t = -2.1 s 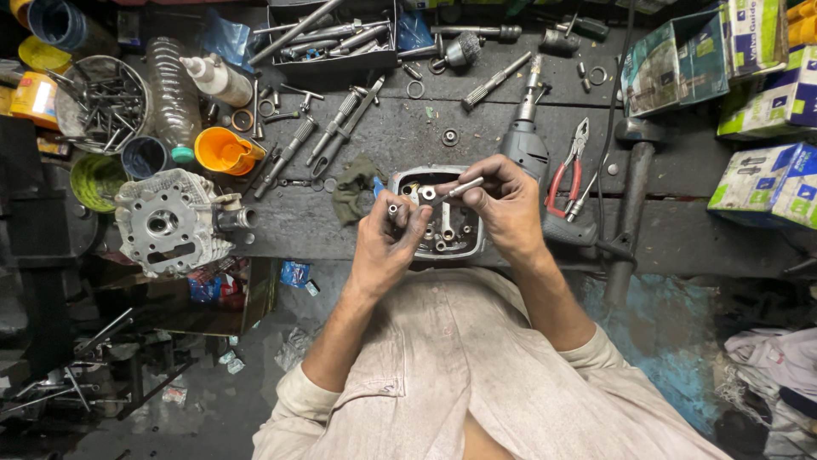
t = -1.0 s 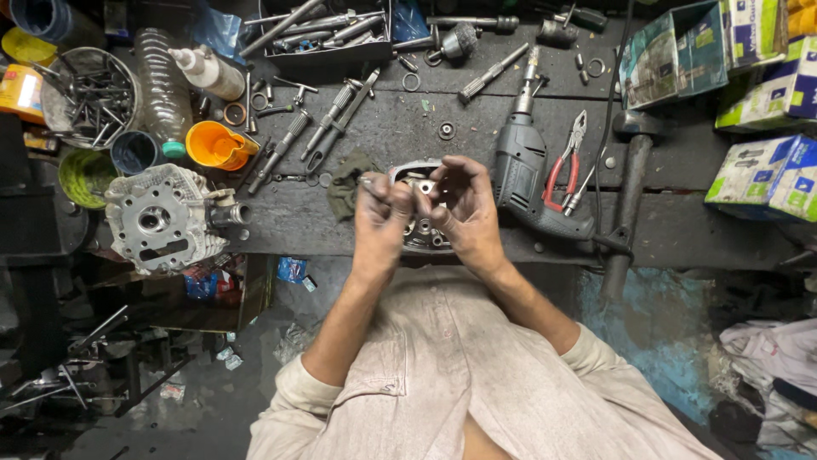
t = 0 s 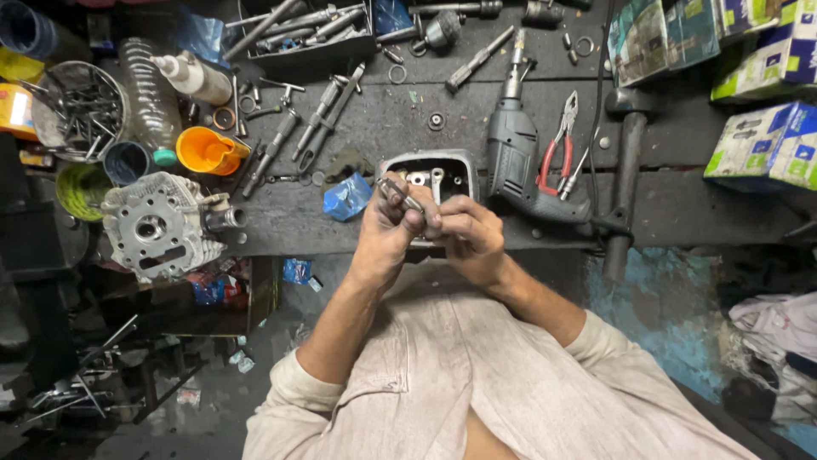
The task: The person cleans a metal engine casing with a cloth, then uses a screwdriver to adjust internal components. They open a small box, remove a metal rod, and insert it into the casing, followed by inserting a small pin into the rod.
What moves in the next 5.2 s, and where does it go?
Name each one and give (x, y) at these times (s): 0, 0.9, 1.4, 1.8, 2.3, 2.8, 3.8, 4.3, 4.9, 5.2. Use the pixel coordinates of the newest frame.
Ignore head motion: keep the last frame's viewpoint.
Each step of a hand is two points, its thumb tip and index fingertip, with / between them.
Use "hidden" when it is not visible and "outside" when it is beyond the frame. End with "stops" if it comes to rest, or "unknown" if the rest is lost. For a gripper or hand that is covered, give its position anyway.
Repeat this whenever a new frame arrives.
steel engine valve: hidden hidden (409, 196) (421, 188) (431, 192) (431, 196) (422, 193) (433, 193) (430, 196) (427, 205)
small metal valve guide tube: (407, 199) (344, 185) (344, 173) (371, 175) (383, 190) (390, 202) (410, 180) (329, 171) (385, 194) (401, 206)
left hand: (414, 205)/(407, 196) (371, 194)/(340, 190) (352, 175)/(321, 175) (359, 170)/(335, 176) (368, 192)/(367, 184) (380, 210)/(392, 188) (410, 188)/(398, 190) (330, 170)/(310, 175) (392, 196)/(362, 189) (401, 206)/(386, 199)
right hand: (441, 218)/(434, 224) (427, 223)/(416, 230) (450, 220)/(434, 217) (462, 202)/(448, 210) (468, 182)/(468, 202) (465, 186)/(466, 206) (444, 212)/(427, 206) (475, 203)/(465, 218) (467, 189)/(466, 210) (454, 206)/(454, 221)

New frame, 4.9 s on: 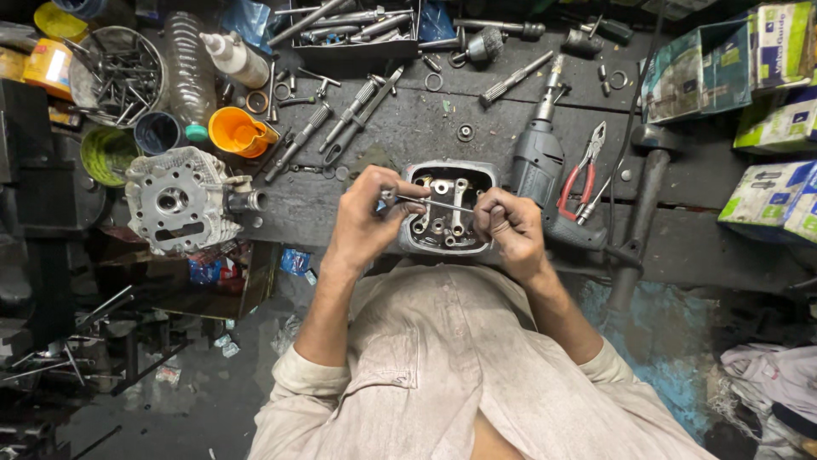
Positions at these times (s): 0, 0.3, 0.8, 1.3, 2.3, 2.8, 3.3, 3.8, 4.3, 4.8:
steel engine valve: (453, 207) (449, 216) (441, 214) (433, 212) hidden hidden (427, 211) hidden hidden hidden
small metal valve guide tube: (410, 199) (424, 213) (433, 192) (402, 189) (406, 200) (428, 204) (398, 195) (403, 195) (406, 209) (420, 207)
left hand: (416, 203)/(389, 192) (423, 213)/(411, 205) (435, 200)/(409, 186) (408, 192)/(387, 189) (417, 196)/(395, 180) (435, 194)/(415, 189) (415, 205)/(393, 196) (414, 201)/(399, 186) (403, 214)/(389, 193) (414, 196)/(399, 191)
right hand: (492, 206)/(486, 226) (476, 221)/(472, 235) (478, 240)/(461, 229) (453, 232)/(442, 232) (463, 235)/(443, 228) (459, 224)/(457, 228) (460, 243)/(442, 233) (462, 248)/(443, 240) (457, 255)/(435, 240) (459, 236)/(444, 230)

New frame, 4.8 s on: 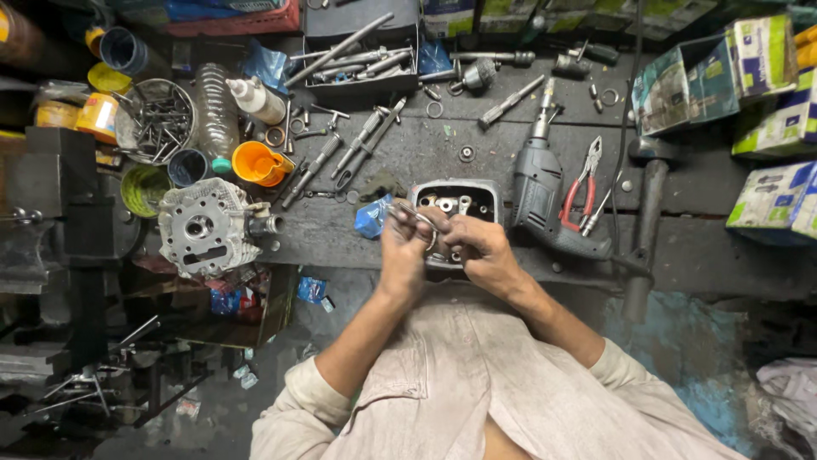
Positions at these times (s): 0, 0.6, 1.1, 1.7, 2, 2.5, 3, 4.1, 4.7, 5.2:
steel engine valve: hidden hidden hidden hidden hidden (618, 130) (573, 131) stops
steel engine valve: hidden hidden hidden hidden hidden hidden hidden hidden (460, 179) (441, 191)
small metal valve guide tube: (424, 220) (389, 209) (412, 220) (407, 215) (423, 214) (350, 200) (334, 200) (457, 173) (410, 173) (407, 169)
left hand: (417, 209)/(404, 206) (406, 219)/(389, 207) (416, 215)/(394, 205) (417, 221)/(397, 206) (424, 212)/(410, 205) (380, 210)/(361, 211) (360, 194)/(349, 200) (493, 181)/(467, 163) (418, 176)/(423, 163) (404, 171)/(419, 166)
right hand: (462, 247)/(447, 241) (454, 264)/(430, 252) (451, 258)/(435, 248) (458, 267)/(437, 256) (457, 255)/(439, 247) (596, 132)/(610, 111) (572, 113)/(580, 102) (509, 210)/(529, 177) (467, 203)/(455, 191) (468, 205)/(463, 219)

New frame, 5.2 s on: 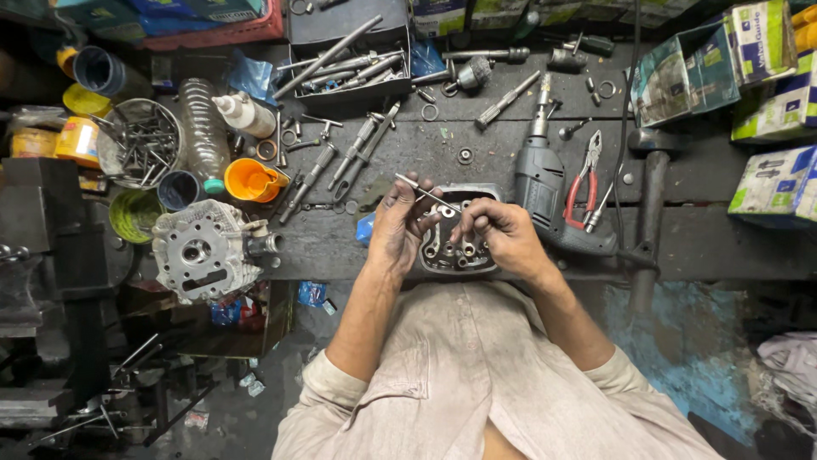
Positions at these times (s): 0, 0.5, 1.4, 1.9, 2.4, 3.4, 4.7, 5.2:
steel engine valve: (442, 202) (450, 200) (451, 224) (452, 238) (458, 234) (466, 226) (449, 250) hidden
small metal valve guide tube: (406, 180) (416, 180) (443, 201) (313, 177) (417, 219) (417, 217) (433, 239) (428, 233)
left hand: (402, 183)/(417, 176) (416, 187)/(428, 179) (458, 211)/(467, 207) (331, 176)/(337, 170) (421, 229)/(426, 209) (419, 225)/(436, 206) (407, 230)/(416, 215) (427, 240)/(436, 237)
right hand: (470, 214)/(466, 229) (489, 218)/(479, 231) (483, 244)/(471, 242) (493, 271)/(470, 264) (503, 269)/(491, 264) (498, 239)/(498, 252) (466, 266)/(455, 264) (462, 264)/(448, 262)

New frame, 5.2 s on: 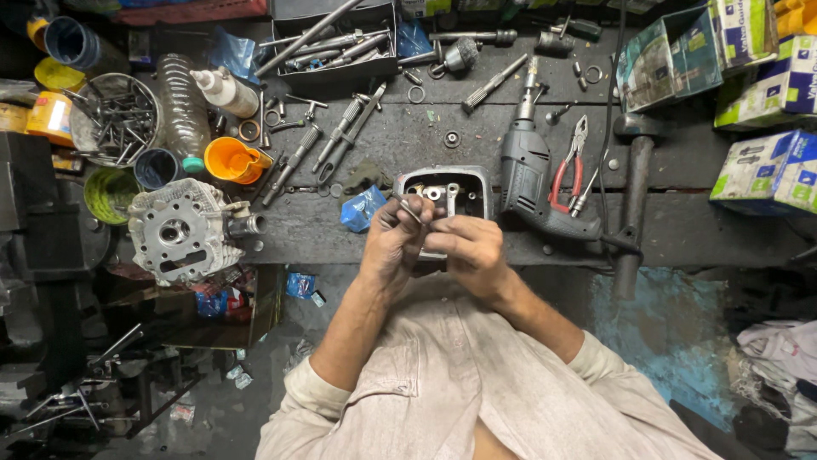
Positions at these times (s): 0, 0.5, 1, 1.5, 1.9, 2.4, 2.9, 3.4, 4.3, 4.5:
steel engine valve: hidden hidden hidden (408, 208) (402, 208) (395, 209) hidden hidden (381, 194) (378, 195)
small metal valve guide tube: (410, 211) (392, 203) (421, 202) (372, 180) (390, 199) (361, 187) (376, 215) (368, 190) (367, 176) (367, 178)
left hand: (408, 217)/(418, 215) (398, 210)/(398, 209) (424, 209)/(439, 214) (388, 186)/(381, 185) (402, 212)/(401, 196) (385, 198)/(384, 199) (392, 224)/(384, 222) (379, 196)/(380, 191) (370, 188)/(394, 189) (375, 205)/(397, 200)
right hand: (444, 242)/(430, 239) (438, 248)/(428, 253) (446, 234)/(438, 239) (433, 237)/(421, 230) (428, 236)/(416, 235) (432, 237)/(418, 237) (419, 256)/(411, 249) (402, 244)/(398, 231) (395, 238)/(380, 226) (391, 237)/(386, 221)

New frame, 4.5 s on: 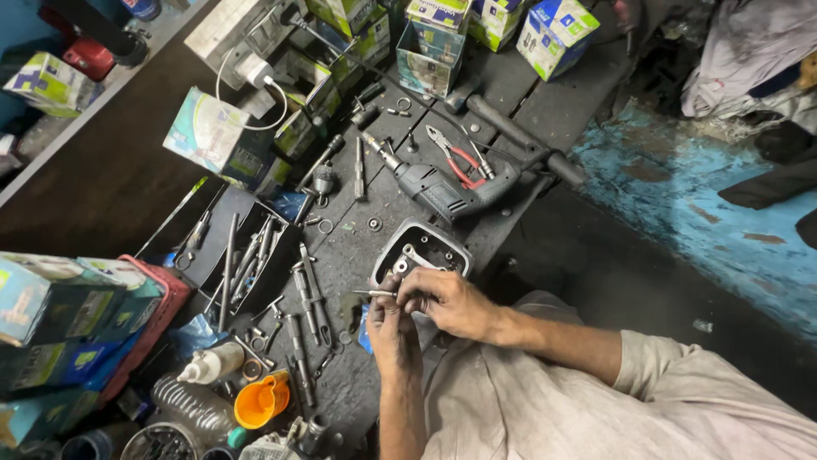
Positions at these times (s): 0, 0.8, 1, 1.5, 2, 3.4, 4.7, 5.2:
steel engine valve: (380, 293) hidden hidden hidden hidden hidden (486, 313) (491, 350)
small metal valve guide tube: (363, 293) (500, 273) hidden hidden hidden (502, 428) (454, 447) (472, 377)
left hand: (386, 301)/(395, 283) (510, 278)/(514, 259) (524, 285)/(521, 284) (619, 364)/(576, 304) (631, 391)/(589, 350) (514, 399)/(512, 408) (456, 432)/(438, 433) (471, 380)/(462, 361)
right hand: (417, 305)/(402, 300) (536, 290)/(538, 288) (537, 286)/(542, 289) (542, 309)/(547, 290) (476, 301)/(473, 293) (517, 403)/(511, 406) (491, 290)/(488, 296) (507, 327)/(520, 328)

